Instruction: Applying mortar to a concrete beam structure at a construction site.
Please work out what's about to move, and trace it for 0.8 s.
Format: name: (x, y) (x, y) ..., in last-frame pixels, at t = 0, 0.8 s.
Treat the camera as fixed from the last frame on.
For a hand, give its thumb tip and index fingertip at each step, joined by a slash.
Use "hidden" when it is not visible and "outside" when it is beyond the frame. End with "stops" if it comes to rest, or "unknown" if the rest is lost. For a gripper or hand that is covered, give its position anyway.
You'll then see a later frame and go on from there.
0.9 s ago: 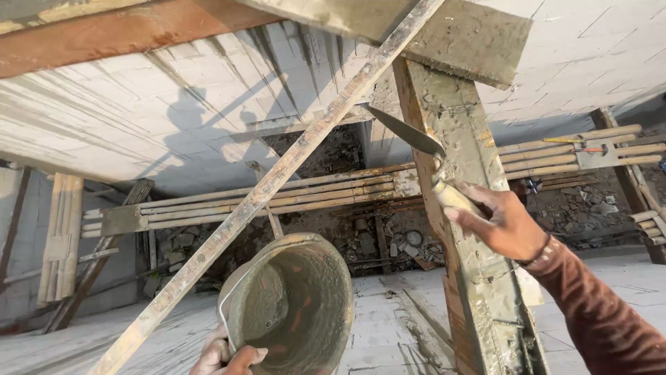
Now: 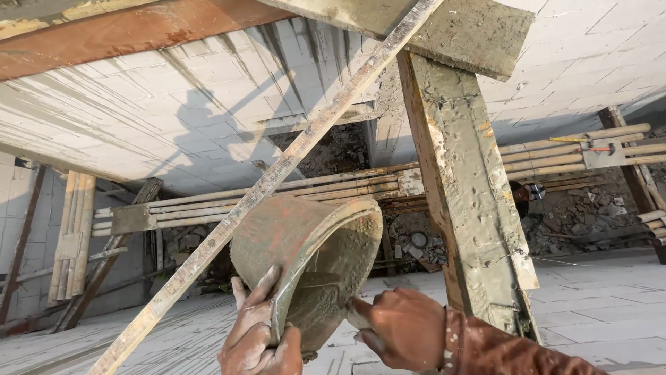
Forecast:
mortar-stained plastic bucket: (307, 269) (322, 275)
trowel with pale handle: (341, 300) (451, 294)
left hand: (283, 321)/(285, 330) (294, 288)/(285, 286)
right hand: (365, 339)/(357, 299) (482, 319)/(449, 308)

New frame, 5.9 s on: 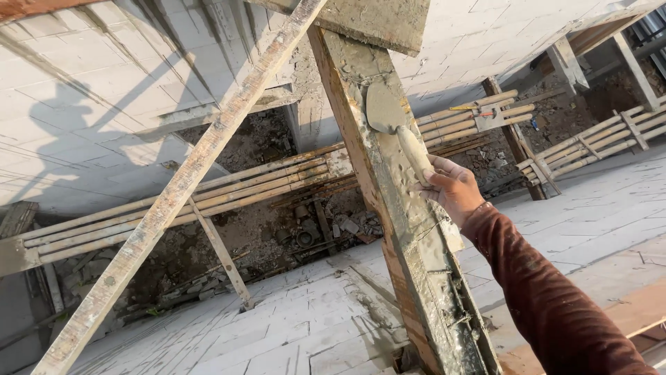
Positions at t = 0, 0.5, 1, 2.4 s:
trowel with pale handle: (400, 130) (332, 249) outside outside
right hand: (428, 171)/(421, 161) (395, 233)/(376, 226) outside (187, 291)/(173, 254)

